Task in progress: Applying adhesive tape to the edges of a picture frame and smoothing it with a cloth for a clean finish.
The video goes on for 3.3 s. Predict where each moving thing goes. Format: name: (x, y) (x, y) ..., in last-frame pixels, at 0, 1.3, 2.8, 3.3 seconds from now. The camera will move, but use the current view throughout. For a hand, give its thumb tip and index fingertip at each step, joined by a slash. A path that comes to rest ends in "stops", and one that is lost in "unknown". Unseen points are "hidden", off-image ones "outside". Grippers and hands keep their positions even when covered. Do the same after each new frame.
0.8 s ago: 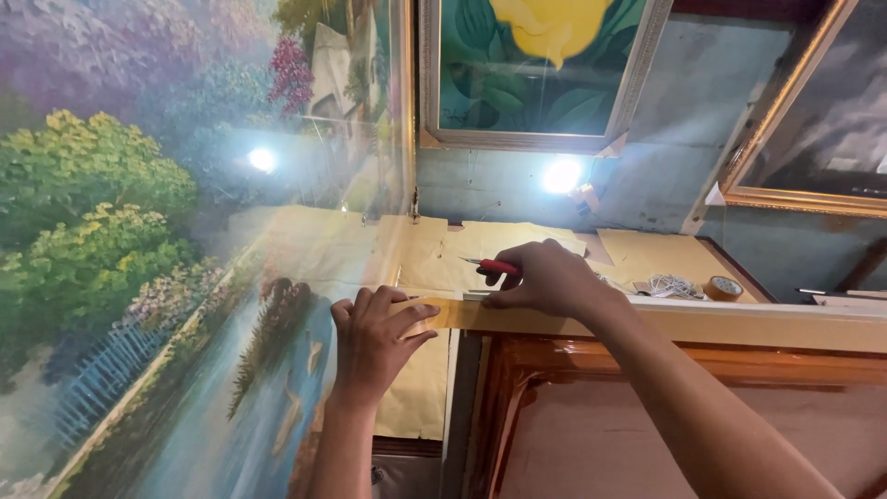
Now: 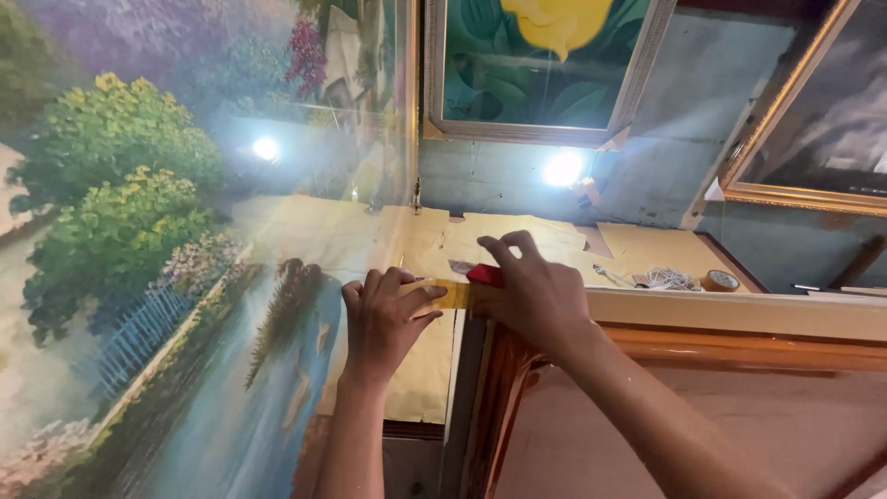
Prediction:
red utility knife: (482, 274) (469, 310) (469, 333) (481, 290)
roll of tan adhesive tape: (410, 295) (408, 294) (408, 297) (397, 405)
left hand: (439, 309)/(441, 291) (438, 311)/(436, 290) (437, 312)/(439, 290) (428, 406)/(414, 402)
right hand: (480, 303)/(487, 246) (462, 310)/(457, 350) (461, 334)/(459, 374) (473, 298)/(461, 338)

